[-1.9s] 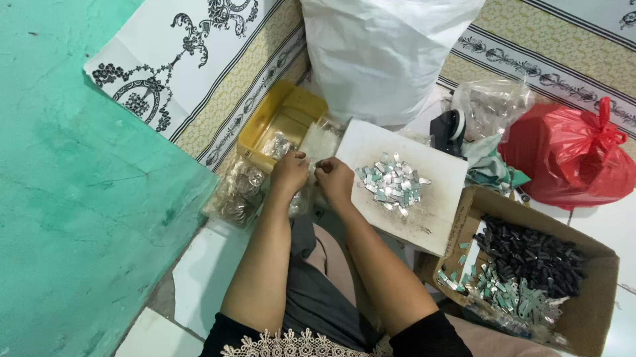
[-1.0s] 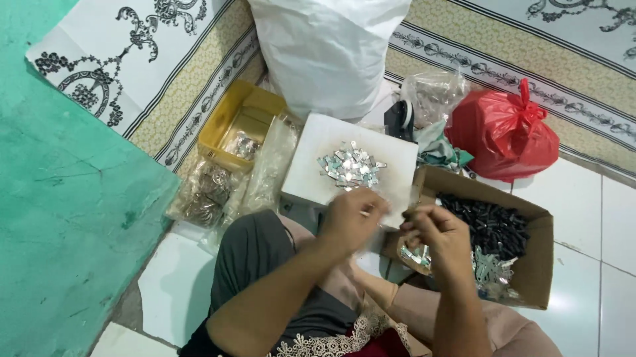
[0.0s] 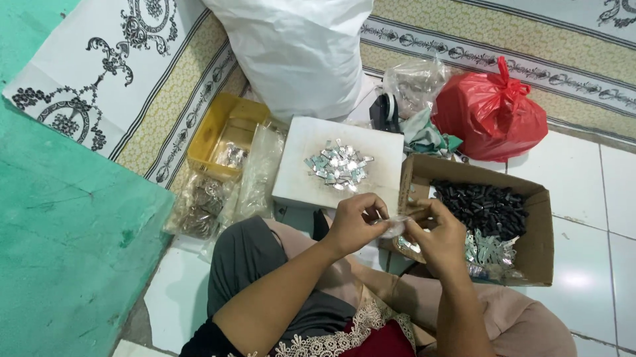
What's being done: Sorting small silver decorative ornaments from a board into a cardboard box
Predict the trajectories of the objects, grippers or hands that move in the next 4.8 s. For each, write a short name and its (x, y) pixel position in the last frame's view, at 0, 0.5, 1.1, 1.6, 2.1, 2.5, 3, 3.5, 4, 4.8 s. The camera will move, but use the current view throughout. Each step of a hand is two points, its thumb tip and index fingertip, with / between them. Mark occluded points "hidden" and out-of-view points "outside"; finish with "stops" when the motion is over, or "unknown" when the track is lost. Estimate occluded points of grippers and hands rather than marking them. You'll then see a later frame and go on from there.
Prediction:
small clear plastic bag: (395, 224) (389, 215) (402, 214) (374, 211) (364, 192) (317, 171) (313, 161) (325, 164) stops
left hand: (391, 223)/(385, 216) (377, 221)/(375, 208) (402, 234)/(399, 236) (363, 190)/(363, 173) (360, 203)/(356, 202) (309, 164)/(315, 164) (307, 164)/(306, 149) (322, 169)/(319, 156) (324, 173)/(319, 158) (318, 167)/(319, 158)
right hand: (408, 218)/(412, 204) (407, 231)/(404, 199) (414, 205)/(434, 178) (392, 217)/(397, 194) (373, 192)/(381, 158) (332, 173)/(325, 178) (338, 180)/(339, 158) (345, 176)/(340, 167) (352, 167)/(347, 162) (341, 143)/(348, 136)

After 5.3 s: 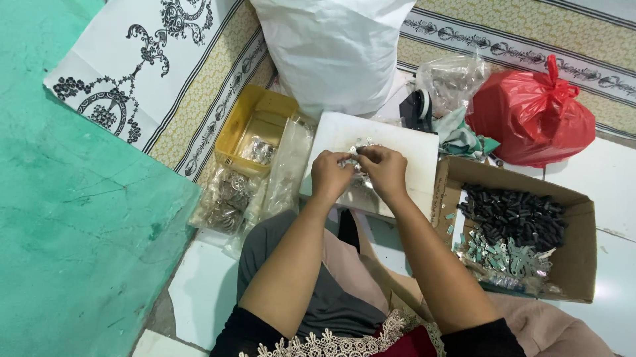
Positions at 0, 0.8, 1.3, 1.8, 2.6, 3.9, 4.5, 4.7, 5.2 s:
small clear plastic bag: (355, 167) (329, 143) (337, 151) (351, 154) (351, 161) (358, 162) (348, 158) stops
bunch of small silver ornaments: (361, 162) (351, 160) (365, 158) (366, 174) (376, 166) (368, 175) stops
left hand: (348, 166)/(348, 156) (320, 148)/(324, 134) (335, 153)/(336, 138) (346, 159)/(348, 143) (352, 164)/(351, 149) (348, 156)/(348, 141) (339, 152)/(339, 140) stops
right hand: (360, 157)/(361, 148) (350, 163)/(344, 151) (357, 176)/(349, 169) (359, 172)/(359, 158) (385, 142)/(396, 132) (369, 142)/(370, 129) (373, 171)/(379, 155) (375, 170)/(382, 149) (375, 171)/(375, 155)

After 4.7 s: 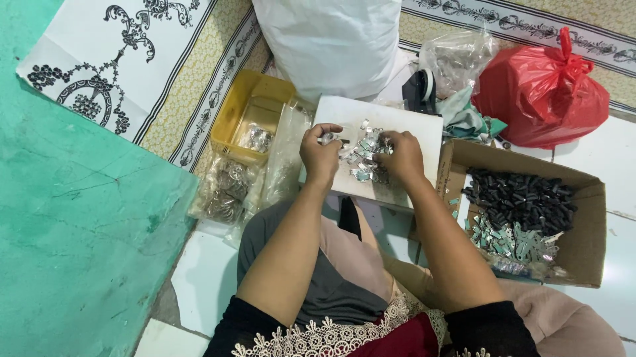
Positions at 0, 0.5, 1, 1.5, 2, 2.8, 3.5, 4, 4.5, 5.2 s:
small clear plastic bag: (349, 145) (351, 146) (353, 147) (362, 149) (359, 148) (358, 145) (358, 146) (356, 152) (352, 141) (349, 144)
left hand: (338, 144)/(339, 130) (339, 139)/(342, 129) (341, 141)/(345, 131) (343, 140)/(341, 122) (341, 138)/(340, 123) (346, 142)/(347, 126) (350, 142)/(350, 129) (350, 140)/(350, 128) (338, 137)/(340, 123) (339, 140)/(340, 128)
right hand: (376, 156)/(384, 135) (377, 157)/(377, 140) (386, 155)/(382, 142) (378, 123)/(388, 109) (379, 126)/(377, 115) (390, 165)/(385, 159) (396, 134)/(401, 127) (361, 142)/(357, 135) (383, 143)/(383, 132) (374, 155)/(384, 133)

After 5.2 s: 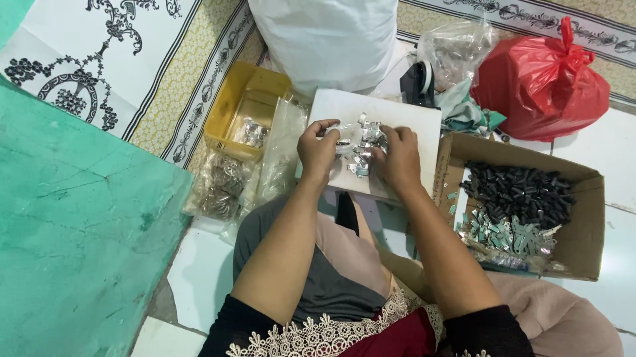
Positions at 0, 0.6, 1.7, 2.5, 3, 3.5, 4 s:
small clear plastic bag: (346, 139) (351, 141) (356, 148) (352, 140) stops
bunch of small silver ornaments: (367, 145) (362, 158) (363, 156) (360, 155) (362, 152) (362, 154) (374, 152)
right hand: (372, 150)/(382, 126) (368, 153)/(368, 145) (364, 141)/(365, 131) (349, 174)/(372, 141) (372, 158)/(369, 150) (378, 151)/(376, 144) (389, 133)/(394, 126)

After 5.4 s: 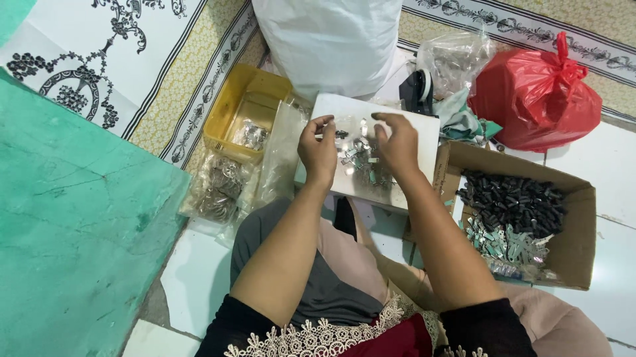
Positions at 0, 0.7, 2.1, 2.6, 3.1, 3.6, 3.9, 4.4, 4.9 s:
small clear plastic bag: (347, 143) (334, 130) (358, 159) (355, 160) (356, 151) (354, 151) (357, 151) (361, 153) (360, 162)
bunch of small silver ornaments: (361, 156) (354, 161) (363, 152) (358, 163) (367, 163) (369, 164) (370, 165) (376, 161) (363, 166)
left hand: (330, 126)/(331, 119) (323, 124)/(321, 117) (349, 137)/(348, 130) (350, 135)/(350, 127) (345, 133)/(345, 126) (346, 134)/(345, 126) (348, 135)/(346, 127) (351, 148)/(350, 128) (353, 147)/(353, 128)
right hand: (377, 125)/(374, 115) (353, 169)/(344, 157) (359, 123)/(374, 107) (360, 147)/(352, 136) (383, 135)/(380, 121) (385, 178)/(379, 167) (390, 173)/(382, 165) (394, 149)/(398, 139) (367, 144)/(361, 134)

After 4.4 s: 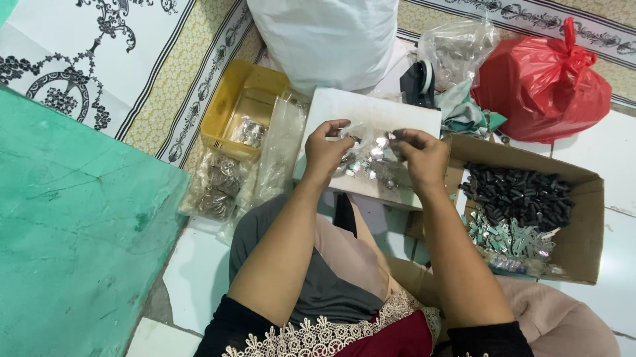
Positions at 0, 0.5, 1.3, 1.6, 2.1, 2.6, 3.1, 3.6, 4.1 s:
small clear plastic bag: (360, 149) (359, 158) (341, 141) (342, 142) (347, 144) (350, 141) (351, 148) (346, 145) (335, 140)
bunch of small silver ornaments: (375, 157) (361, 162) (358, 159) (357, 157) (366, 157) (372, 153) (355, 147) (347, 153) (336, 145)
left hand: (349, 143)/(348, 123) (351, 143)/(351, 124) (329, 131)/(329, 114) (332, 134)/(333, 117) (336, 135)/(334, 119) (340, 135)/(337, 119) (341, 133)/(340, 122) (334, 130)/(334, 119) (326, 129)/(324, 118)
right hand: (393, 144)/(397, 133) (365, 139)/(359, 129) (349, 167)/(366, 140) (363, 165)/(364, 153) (369, 165)/(370, 146) (382, 143)/(390, 129) (355, 115)/(364, 98) (355, 119)/(354, 103) (343, 170)/(344, 149)

